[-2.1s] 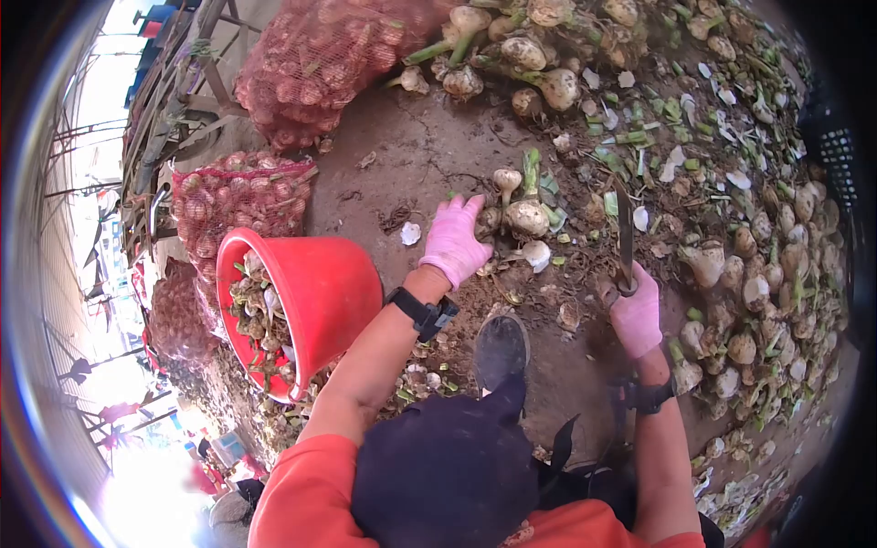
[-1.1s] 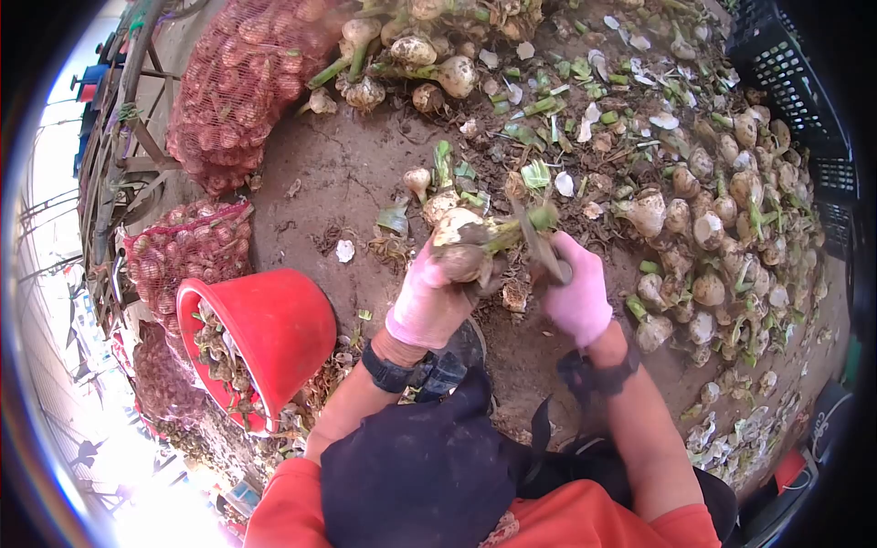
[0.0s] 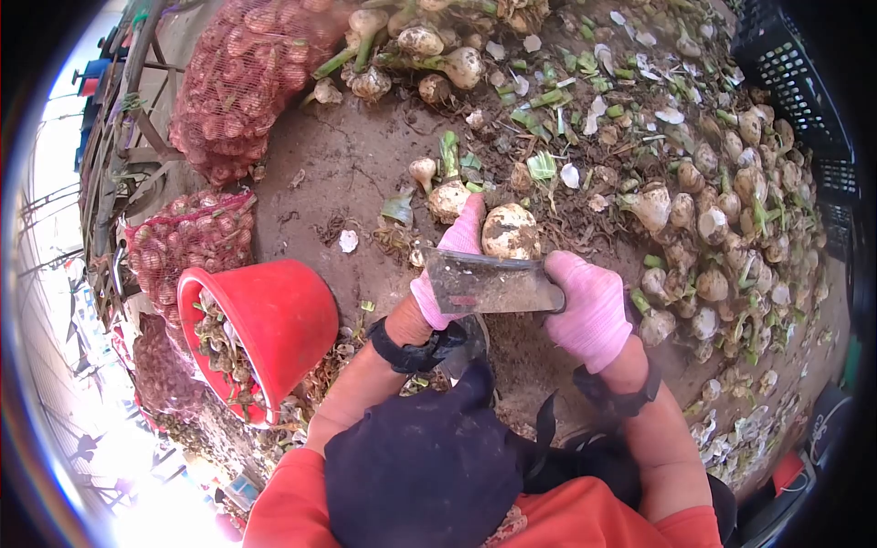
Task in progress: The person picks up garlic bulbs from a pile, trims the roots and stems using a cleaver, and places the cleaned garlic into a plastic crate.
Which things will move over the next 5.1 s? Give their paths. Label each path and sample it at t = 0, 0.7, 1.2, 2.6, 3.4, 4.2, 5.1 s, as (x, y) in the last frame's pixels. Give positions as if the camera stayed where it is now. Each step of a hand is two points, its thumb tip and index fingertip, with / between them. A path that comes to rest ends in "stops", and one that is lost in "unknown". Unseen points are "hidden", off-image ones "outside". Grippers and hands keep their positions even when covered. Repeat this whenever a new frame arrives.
metal cleaver: (491, 284) (595, 227) (600, 197) (573, 213) (490, 268) (589, 207) (558, 226)
large garlic bulb: (510, 233) (540, 284) hidden hidden hidden hidden hidden
large garlic bulb: (448, 200) (448, 200) hidden (520, 205) (505, 222) (525, 239) hidden
small garlic bulb with thin stem: (422, 170) (422, 170) (422, 170) (422, 170) (422, 170) (422, 170) (496, 208)
left hand: (523, 232)/(515, 202) (543, 276)/(567, 253) (480, 198)/(435, 165) (506, 234)/(488, 196) (519, 283)/(475, 182) (566, 284)/(529, 212) (507, 234)/(480, 189)
right hand: (548, 304)/(550, 279) (592, 262)/(601, 240) (573, 251)/(579, 240) (568, 260)/(576, 240) (551, 301)/(554, 271) (588, 260)/(592, 247) (559, 261)/(566, 244)

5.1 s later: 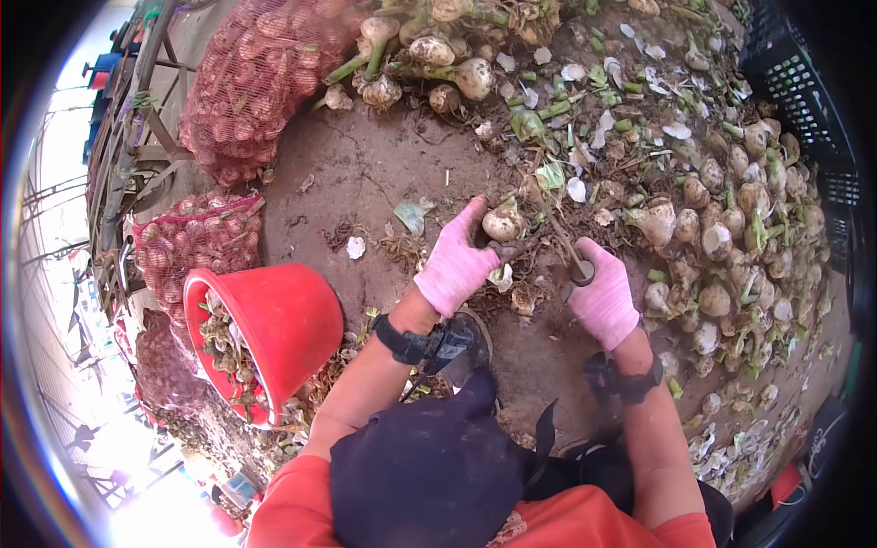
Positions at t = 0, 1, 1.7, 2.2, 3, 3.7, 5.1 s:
metal cleaver: (563, 240) (602, 239) (535, 257) (595, 196) (502, 264) (589, 235) (603, 230)
small garlic bulb with thin stem: (503, 221) (527, 279) (492, 247) (717, 236) hidden hidden hidden
small dirty garlic bulb: (425, 264) (425, 264) (425, 264) (425, 264) (467, 273) (520, 286) hidden
left hand: (513, 247)/(488, 201) (557, 317)/(544, 248) (486, 234)/(516, 233) (638, 317)/(644, 203) (497, 259)/(513, 243) (538, 323)/(524, 257) (556, 102)/(526, 48)
right hand: (563, 275)/(570, 258) (599, 264)/(604, 253) (549, 289)/(555, 272) (573, 276)/(573, 263) (540, 304)/(540, 276) (593, 270)/(599, 246) (578, 260)/(582, 251)

